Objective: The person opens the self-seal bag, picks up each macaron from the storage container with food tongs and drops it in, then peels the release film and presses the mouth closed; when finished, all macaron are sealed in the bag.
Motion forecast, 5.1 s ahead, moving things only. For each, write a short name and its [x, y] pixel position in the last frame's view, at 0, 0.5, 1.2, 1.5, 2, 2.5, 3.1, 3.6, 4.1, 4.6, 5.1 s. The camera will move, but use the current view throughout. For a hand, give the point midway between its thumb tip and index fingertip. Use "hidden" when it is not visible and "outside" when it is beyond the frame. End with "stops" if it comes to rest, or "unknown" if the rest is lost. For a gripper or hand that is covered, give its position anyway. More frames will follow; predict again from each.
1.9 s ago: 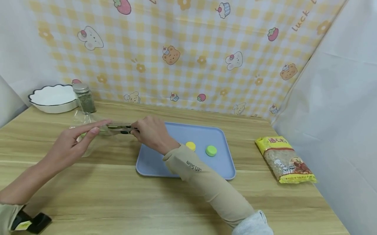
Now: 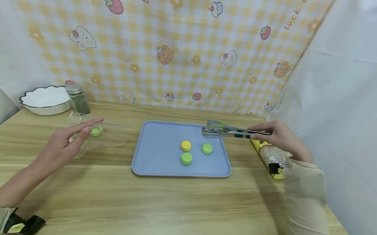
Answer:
metal food tongs: [236, 132] [240, 139] [238, 144] [237, 143] [233, 137] [203, 128] [156, 131] [138, 131] [123, 131] [110, 135] [105, 140]
green macaron: [207, 149] [207, 149] [207, 149] [208, 147] [203, 138] [173, 129] [128, 137] [109, 136] [96, 133] hidden hidden
right hand: [248, 134] [254, 140] [249, 143] [248, 143] [244, 138] [215, 129] [168, 129] [148, 129] [132, 130] [117, 135] [104, 140]

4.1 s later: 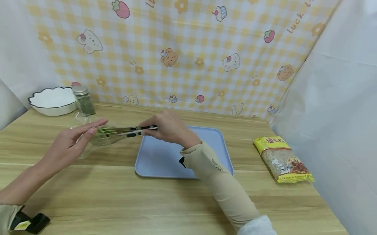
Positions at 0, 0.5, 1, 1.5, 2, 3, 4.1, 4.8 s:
metal food tongs: [128, 132] [116, 136] [110, 140] [115, 139] [140, 139] [207, 134] [215, 142] [211, 131]
yellow macaron: [189, 148] [189, 148] [189, 148] [189, 148] [189, 148] [189, 148] [189, 148] [181, 131]
right hand: [137, 131] [122, 135] [110, 141] [120, 139] [151, 139] [217, 135] [224, 141] [221, 133]

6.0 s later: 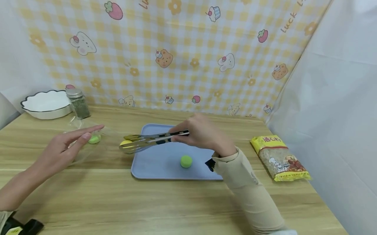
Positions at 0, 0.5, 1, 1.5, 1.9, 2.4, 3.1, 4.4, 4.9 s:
metal food tongs: [155, 139] [139, 141] [123, 140] [112, 141] [112, 145] [106, 141] [109, 140] [108, 144] [107, 145]
yellow macaron: [126, 144] [113, 146] [98, 145] hidden hidden hidden hidden hidden hidden
right hand: [167, 137] [149, 140] [131, 140] [119, 141] [119, 145] [113, 142] [115, 140] [115, 145] [111, 146]

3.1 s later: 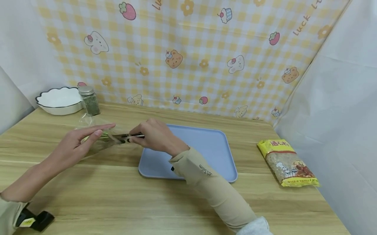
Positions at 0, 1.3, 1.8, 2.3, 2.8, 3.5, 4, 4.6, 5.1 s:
metal food tongs: [120, 138] [119, 142] [117, 142] [163, 140] [227, 146] [228, 154] [224, 157] [220, 155] [203, 150]
green macaron: [194, 162] [194, 162] [194, 162] [194, 162] [194, 162] [194, 162] [195, 161] [190, 159] [167, 161]
right hand: [125, 138] [125, 143] [121, 144] [175, 140] [238, 147] [240, 153] [235, 157] [232, 156] [214, 150]

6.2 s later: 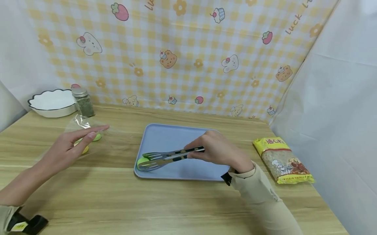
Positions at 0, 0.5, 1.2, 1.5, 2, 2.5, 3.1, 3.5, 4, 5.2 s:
metal food tongs: [172, 157] [172, 154] [150, 142] [146, 137] [131, 137] [117, 139] [120, 139] [160, 142] [225, 138] [251, 138]
green macaron: [143, 163] [144, 159] [123, 144] [121, 139] [105, 139] [94, 142] [92, 145] stops
right hand: [183, 155] [183, 154] [162, 142] [157, 137] [142, 137] [127, 139] [132, 140] [172, 142] [236, 142] [261, 143]

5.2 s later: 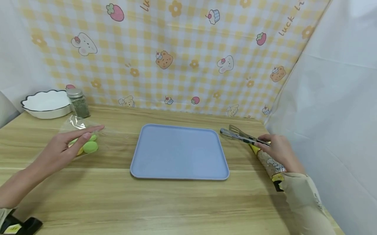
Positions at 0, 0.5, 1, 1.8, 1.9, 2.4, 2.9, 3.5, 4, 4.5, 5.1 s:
metal food tongs: [246, 138] [246, 148] [243, 152] stops
clear self-seal bag: [80, 136] [80, 136] [80, 137] [78, 135] [77, 136] [76, 139] [77, 139] [84, 139] [87, 129] [151, 153] [183, 159]
yellow macaron: [80, 151] [80, 151] [80, 151] [80, 151] [80, 151] [80, 151] [80, 151] [75, 150] [89, 153] [145, 178] [175, 182]
green macaron: [90, 147] [90, 147] [90, 147] [90, 147] [90, 147] [90, 147] [90, 147] [87, 148] [104, 146] [162, 172] [189, 182]
green macaron: [92, 137] [92, 137] [92, 137] [92, 137] [92, 137] [92, 137] [92, 137] [98, 141] [118, 143] [175, 171] [199, 185]
green macaron: hidden hidden hidden hidden hidden hidden [56, 152] [59, 155] [69, 159] [124, 183] [161, 182]
pale pink macaron: hidden hidden hidden hidden hidden hidden [58, 143] [66, 143] [86, 162] [123, 174] [171, 190]
left hand: [92, 132] [92, 132] [93, 132] [96, 136] [97, 137] [89, 139] [76, 167] [49, 158] [29, 128] [93, 141] [150, 140]
right hand: [255, 143] [251, 157] [246, 159] [128, 128] [116, 131] [113, 128] [115, 130] [115, 129] [123, 103] [193, 123] [217, 141]

